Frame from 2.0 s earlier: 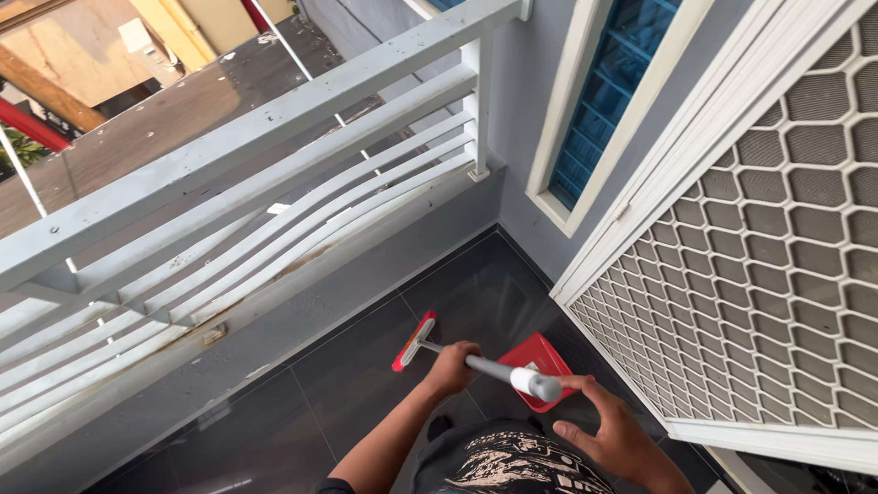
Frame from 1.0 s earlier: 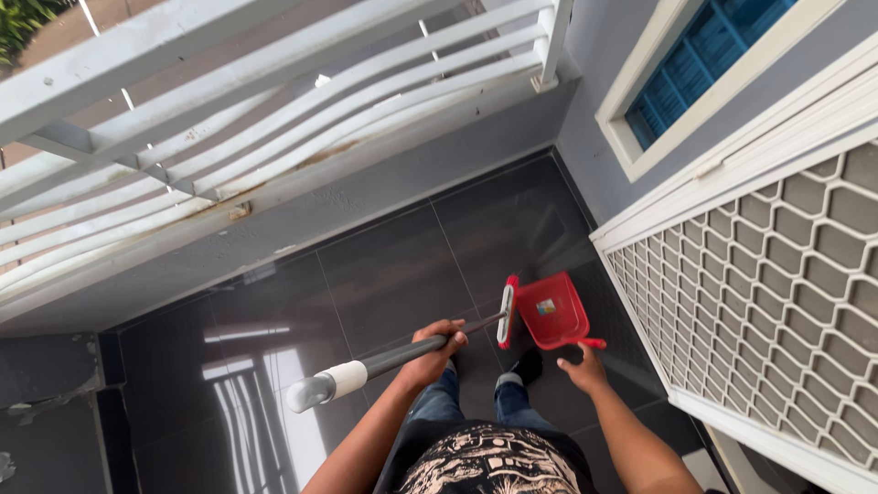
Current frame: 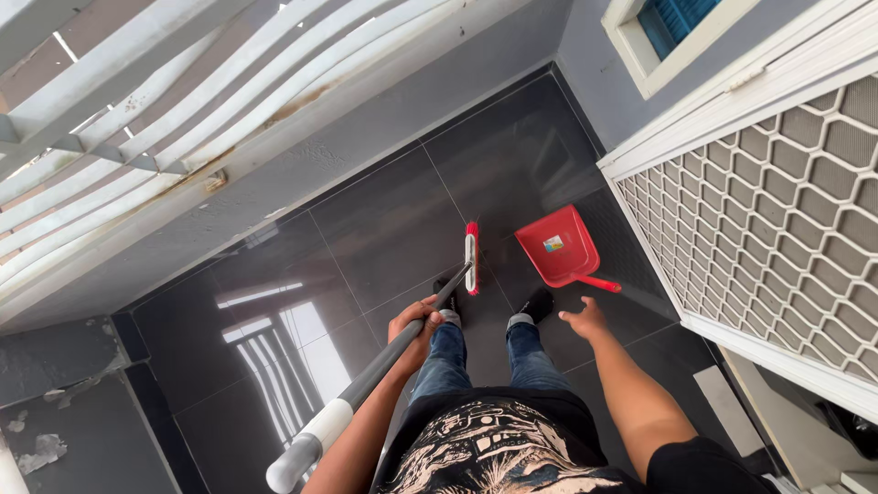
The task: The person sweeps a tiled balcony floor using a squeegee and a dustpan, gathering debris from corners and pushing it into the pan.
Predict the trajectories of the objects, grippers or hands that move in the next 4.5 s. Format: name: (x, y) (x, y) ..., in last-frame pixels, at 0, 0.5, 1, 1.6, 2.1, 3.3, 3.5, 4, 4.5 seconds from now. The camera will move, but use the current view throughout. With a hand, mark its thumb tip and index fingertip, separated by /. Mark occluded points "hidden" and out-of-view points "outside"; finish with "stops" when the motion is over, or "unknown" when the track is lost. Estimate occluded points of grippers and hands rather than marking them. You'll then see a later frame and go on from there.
red broom with grey handle: (407, 335) (415, 323) (428, 295) (564, 364) (719, 448) (836, 492) (831, 490) (833, 485) (824, 470)
red long-handled dustpan: (558, 247) (559, 246) (552, 261) (616, 354) outside outside outside outside outside
left hand: (442, 312)/(441, 316) (449, 304)/(449, 310) (471, 287)/(470, 292) (603, 391)/(595, 386) (741, 493)/(731, 485) outside outside outside/(836, 491) outside/(820, 479)
right hand: (550, 312)/(578, 288) (584, 265)/(594, 267) (589, 312)/(595, 312) outside outside outside outside outside outside

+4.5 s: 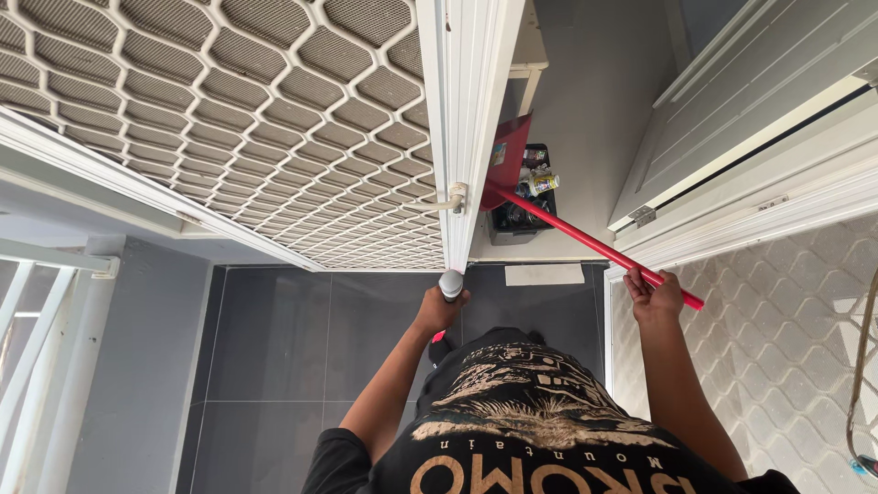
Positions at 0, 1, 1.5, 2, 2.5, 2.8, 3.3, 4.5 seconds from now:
red broom with grey handle: (450, 294) (453, 299) (458, 296) (445, 310) (460, 425) outside outside outside
red long-handled dustpan: (506, 162) (512, 150) (530, 157) (531, 220) (509, 316) (476, 331) (399, 431) outside
left hand: (467, 294)/(459, 298) (474, 299)/(468, 299) (474, 298)/(473, 299) (464, 305)/(462, 307) (481, 391)/(477, 388) (449, 465)/(450, 459) outside outside
right hand: (664, 267)/(653, 268) (672, 297)/(655, 291) (710, 298)/(704, 302) (650, 324)/(658, 319) (566, 350)/(577, 347) (518, 393)/(523, 386) outside outside

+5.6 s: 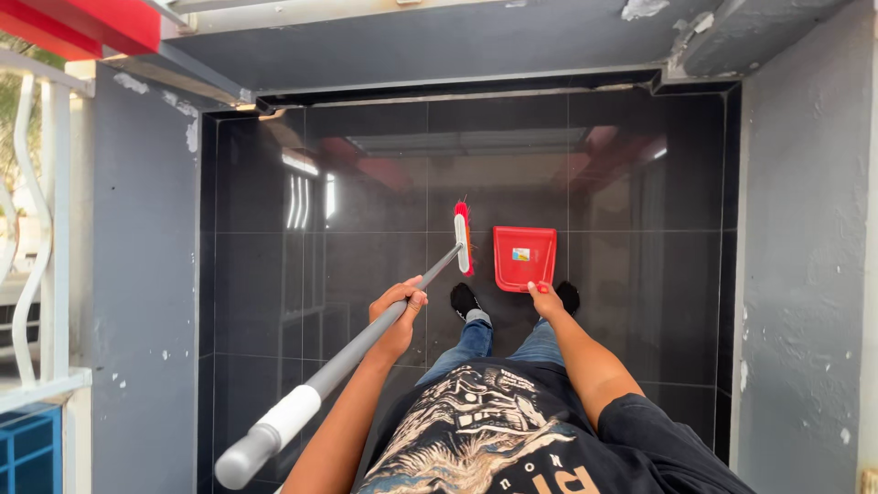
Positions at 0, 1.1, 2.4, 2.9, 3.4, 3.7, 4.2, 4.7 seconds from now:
red broom with grey handle: (397, 310) (453, 294) (460, 172) (591, 153) (520, 151) (581, 148) (527, 130) (595, 148)
red long-handled dustpan: (524, 258) (531, 235) stops
left hand: (422, 295)/(423, 299) (482, 280)/(483, 282) (481, 180)/(477, 183) (606, 169)/(592, 175) (517, 174)/(523, 172) (578, 172)/(583, 169) (521, 153)/(522, 148) (586, 169)/(588, 166)
right hand: (521, 273)/(536, 272) (544, 283)/(561, 253) (473, 186)/(492, 193) (636, 157)/(665, 170) (578, 148)/(600, 156) (622, 155)/(644, 160) (582, 131)/(590, 142) (664, 148)/(686, 163)

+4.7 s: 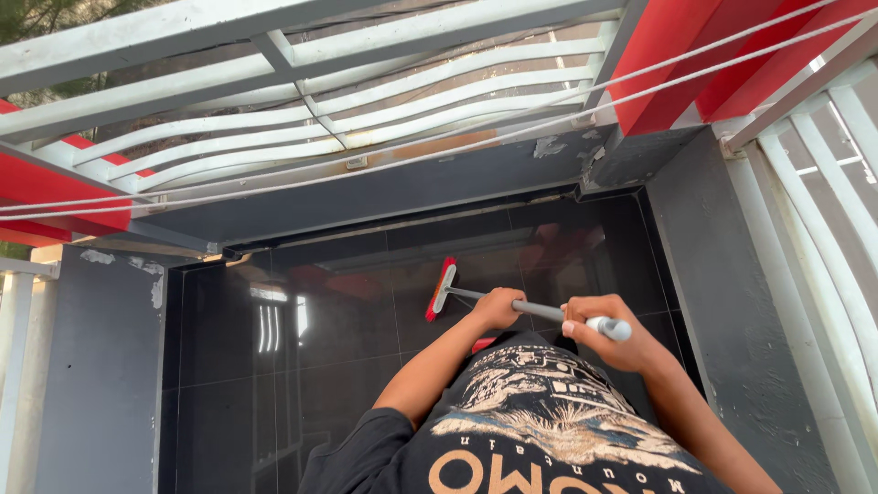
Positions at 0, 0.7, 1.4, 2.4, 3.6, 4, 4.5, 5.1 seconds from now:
red broom with grey handle: (520, 306) (514, 294) (514, 298) (547, 322) (548, 288) (552, 316) (561, 286) (585, 313)
left hand: (522, 310)/(523, 307) (523, 298)/(517, 294) (516, 299)/(518, 295) (556, 329)/(538, 327) (559, 295)/(546, 293) (552, 326)/(550, 313) (573, 293)/(561, 288) (591, 327)/(580, 320)
right hand: (563, 328)/(584, 337) (545, 320)/(555, 326) (534, 349)/(543, 346) (560, 370)/(584, 369) (557, 345)/(571, 347) (553, 361)/(574, 365) (551, 340)/(569, 343) (581, 358)/(599, 365)

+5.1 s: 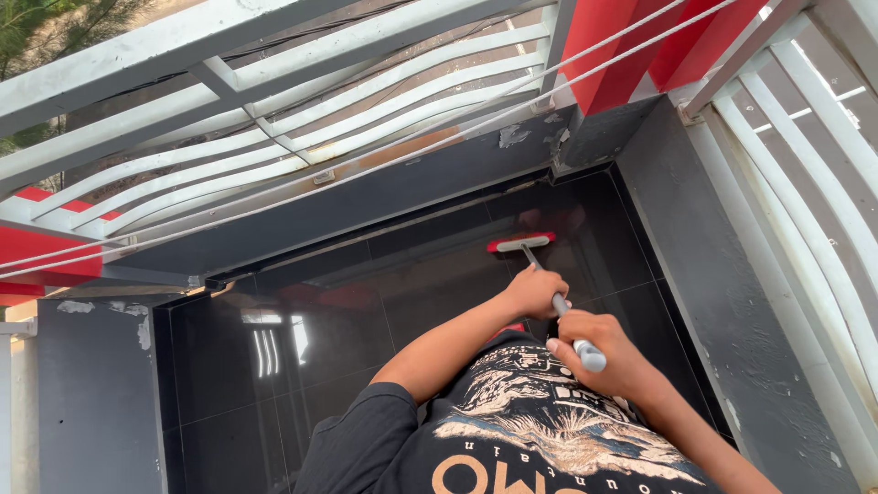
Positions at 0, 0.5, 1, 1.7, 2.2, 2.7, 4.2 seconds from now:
red broom with grey handle: (556, 298) (553, 275) (538, 267) (589, 290) (551, 294) (555, 290) (559, 285)
left hand: (568, 310)/(557, 305) (560, 292)/(553, 276) (557, 295)/(550, 290) (594, 373)/(576, 350) (549, 339)/(524, 339) (539, 329)/(523, 332) (563, 312)/(546, 310)
right hand: (550, 345)/(568, 350) (540, 320)/(560, 323) (564, 314)/(568, 278) (576, 278)/(579, 280) (542, 288)/(550, 293) (547, 287)/(557, 294) (542, 299)/(550, 289)

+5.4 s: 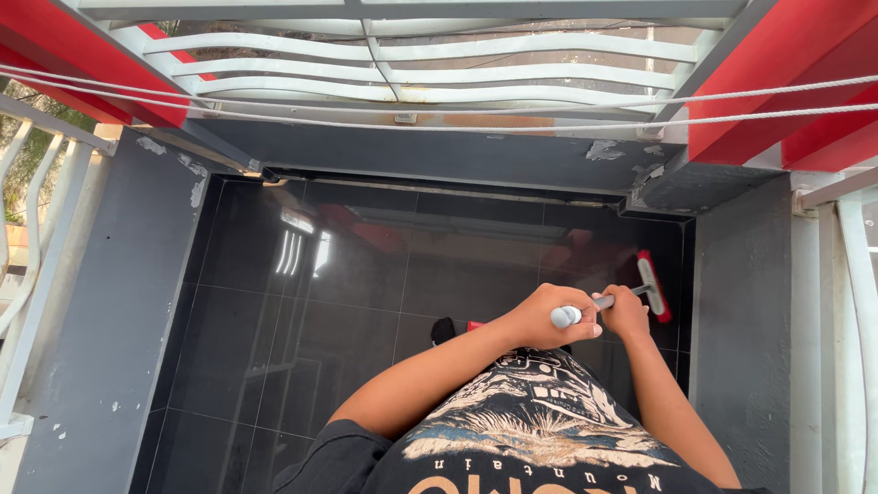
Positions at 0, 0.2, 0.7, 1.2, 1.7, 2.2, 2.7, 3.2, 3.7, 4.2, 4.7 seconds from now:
red broom with grey handle: (606, 301) (608, 303) (591, 280) (589, 273) (610, 259) (549, 260) (590, 258) (504, 270) (519, 265) (514, 257) (519, 302)
left hand: (593, 328)/(575, 327) (586, 337)/(572, 327) (599, 306)/(577, 302) (579, 295)/(568, 292) (591, 283)/(575, 281) (542, 275)/(529, 277) (570, 294)/(560, 293) (501, 285)/(488, 288) (515, 290)/(506, 293) (545, 285)/(527, 285) (538, 331)/(550, 301)
right hand: (591, 300)/(598, 296) (591, 301)/(595, 297) (576, 291)/(580, 285) (571, 271)/(580, 275) (592, 266)/(602, 270) (535, 269)/(544, 270) (575, 264)/(583, 265) (499, 287)/(501, 283) (511, 268)/(517, 266) (515, 289)/(517, 269) (506, 322)/(503, 328)

